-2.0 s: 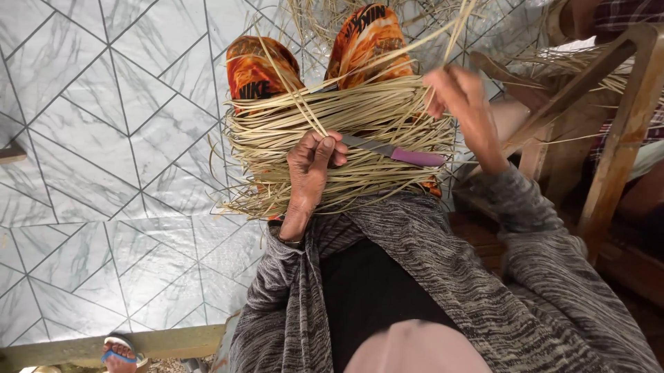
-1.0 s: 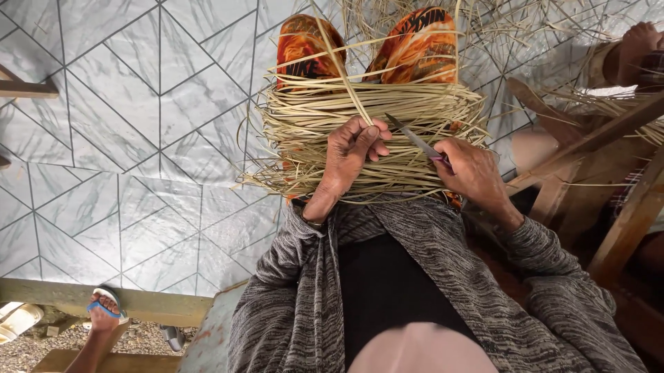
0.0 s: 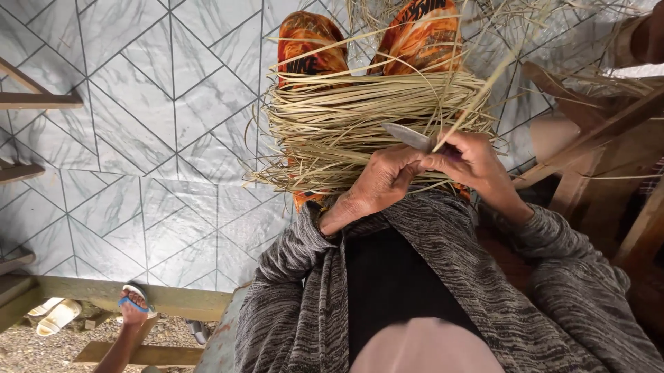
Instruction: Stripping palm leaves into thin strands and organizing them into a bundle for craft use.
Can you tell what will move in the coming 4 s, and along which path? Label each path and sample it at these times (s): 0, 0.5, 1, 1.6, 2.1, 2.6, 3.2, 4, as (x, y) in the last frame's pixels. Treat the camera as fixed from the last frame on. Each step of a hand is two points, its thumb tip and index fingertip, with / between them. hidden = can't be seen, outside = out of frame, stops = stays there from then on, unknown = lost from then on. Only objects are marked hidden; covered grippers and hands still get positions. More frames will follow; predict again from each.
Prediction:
knife with purple handle: (425, 143) (444, 147) (486, 157) (570, 126) (628, 102) outside (527, 148) (481, 149)
long split palm leaf strip: (456, 122) (465, 138) (458, 180) (472, 171) (489, 145) (507, 111) (346, 64) (481, 156)
left hand: (426, 158)/(437, 159) (428, 162)/(437, 165) (442, 185)/(430, 197) (400, 189)/(398, 198) (372, 180)/(372, 186) (315, 142)/(321, 149) (342, 101)/(351, 106) (449, 180)/(463, 170)
right hand: (417, 164)/(417, 151) (429, 163)/(431, 168) (467, 172)/(471, 185) (547, 151)/(538, 163) (631, 112)/(588, 139) outside/(654, 115) (521, 155)/(513, 166) (463, 125)/(466, 161)

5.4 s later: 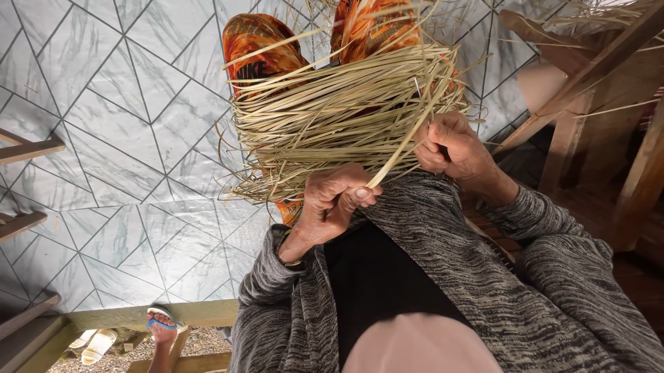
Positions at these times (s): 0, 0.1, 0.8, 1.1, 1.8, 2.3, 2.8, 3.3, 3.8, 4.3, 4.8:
knife with purple handle: (433, 126) (432, 124) (440, 102) (467, 84) (522, 65) (450, 140) (399, 159) (389, 169) stops
long split palm leaf strip: (405, 145) (394, 147) (343, 178) (330, 167) (351, 137) (257, 124) (230, 109) (294, 109) (397, 137) (405, 83) (406, 87)
left hand: (369, 187)/(381, 194) (355, 195)/(369, 201) (255, 254)/(264, 261) (214, 246)/(223, 257) (174, 203)/(162, 203) (192, 150)/(215, 151) (242, 139)/(261, 145) (303, 151)/(318, 156) (364, 160)/(371, 162) (324, 165)/(330, 169) (309, 167)/(313, 178)
right hand: (432, 124)/(436, 149) (430, 120)/(434, 146) (439, 93)/(440, 122) (472, 70)/(468, 100) (524, 52)/(522, 89) (435, 147)/(446, 156) (356, 183)/(367, 176) (353, 189)/(341, 162) (405, 123)/(395, 121) outside outside/(500, 4)

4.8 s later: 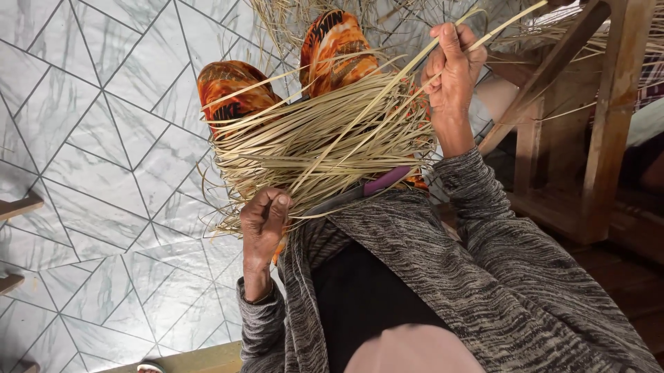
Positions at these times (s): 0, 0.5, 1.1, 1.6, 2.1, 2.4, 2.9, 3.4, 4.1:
long split palm leaf strip: (363, 116) (295, 139) (283, 147) (272, 147) (261, 144) (261, 147) (302, 129) (364, 130) (350, 138)
left hand: (284, 197)/(289, 207) (275, 195)/(281, 203) (272, 195)/(276, 206) (270, 195)/(274, 203) (265, 194)/(269, 197) (267, 191)/(273, 195) (305, 175)/(315, 180) (302, 191)/(307, 199) (267, 203)/(272, 208)
right hand: (448, 28)/(432, 39) (432, 49)/(430, 43) (442, 56)/(437, 47) (469, 55)/(457, 30) (514, 36)/(483, 20) (525, 28)/(510, 21) (330, 201)/(305, 174) (415, 70)/(403, 71) (431, 60)/(417, 65)

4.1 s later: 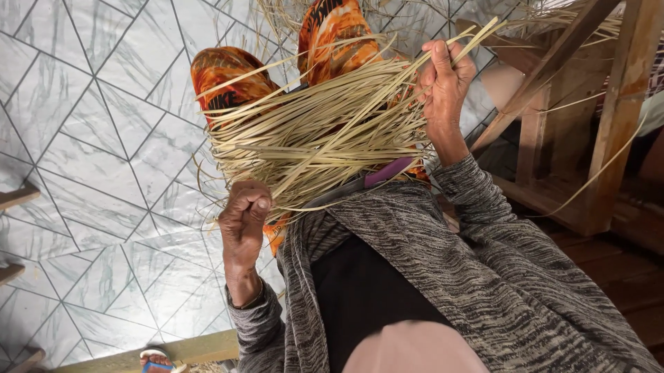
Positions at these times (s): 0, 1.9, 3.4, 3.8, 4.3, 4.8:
knife with purple handle: (364, 182) (364, 182) (358, 184) (367, 176) (409, 163) (368, 112)
long split palm leaf strip: (353, 130) (283, 165) hidden hidden hidden hidden
left hand: (266, 198)/(271, 202) (254, 194)/(253, 194) (335, 195)/(279, 139) (303, 183)/(289, 160) (277, 191)/(273, 186) (252, 201)/(243, 204)
right hand: (439, 45)/(425, 51) outside (364, 186)/(342, 184) (367, 190)/(358, 183) (391, 184)/(391, 177) (354, 130)/(350, 122)

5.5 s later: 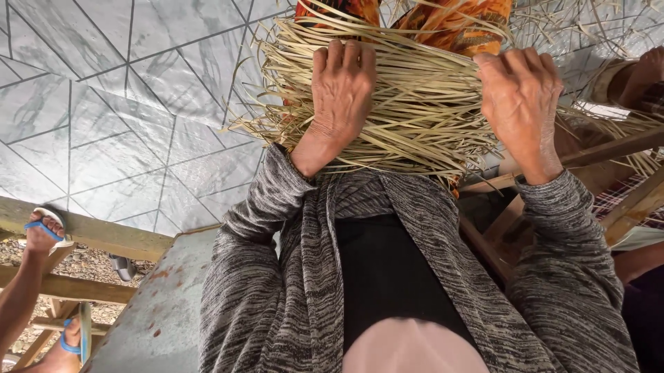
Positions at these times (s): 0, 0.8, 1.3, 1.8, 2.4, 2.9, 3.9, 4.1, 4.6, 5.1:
knife with purple handle: (479, 64) (478, 76) (451, 114) (448, 134) (470, 135) (460, 130) (458, 139) (470, 140) (414, 156) (420, 157)
left hand: (361, 63)/(365, 51) (357, 78)/(365, 86) (356, 113)/(356, 113) (406, 180)/(404, 107) (383, 168)/(394, 103) (372, 122)/(388, 104) (359, 155)/(376, 114) (383, 173)/(381, 103) (387, 156)/(385, 99) (388, 151)/(388, 112)
right hand: (484, 61)/(483, 56) (478, 80)/(486, 76) (461, 114)/(456, 114) (450, 145)/(445, 128) (471, 139)/(475, 131) (464, 136)/(466, 124) (466, 152)/(461, 140) (471, 152)/(472, 137) (426, 156)/(417, 145) (423, 93)/(443, 69)

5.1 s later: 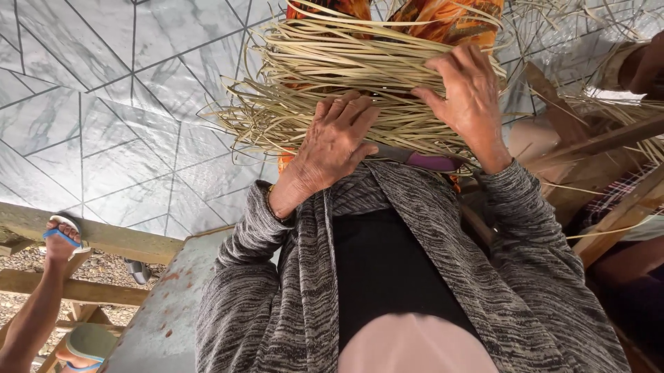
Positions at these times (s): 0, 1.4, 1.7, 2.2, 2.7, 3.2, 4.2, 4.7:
narrow palm leaf strips: hidden (396, 56) (391, 56) (380, 53) (379, 59) (380, 63) (391, 58) (393, 58)
left hand: (381, 149)/(378, 110) (416, 79)/(422, 86) (417, 77)/(419, 85) (406, 64)/(398, 78) (409, 67)/(412, 60) (410, 67)/(415, 60) (408, 60)/(406, 65) (406, 58)/(405, 76)
right hand: (415, 89)/(434, 64) (438, 72)/(440, 77) (430, 75)/(431, 78) (427, 98)/(406, 90) (438, 58)/(416, 57) (433, 59)/(404, 56) (422, 75)/(405, 65) (420, 72)/(410, 62)

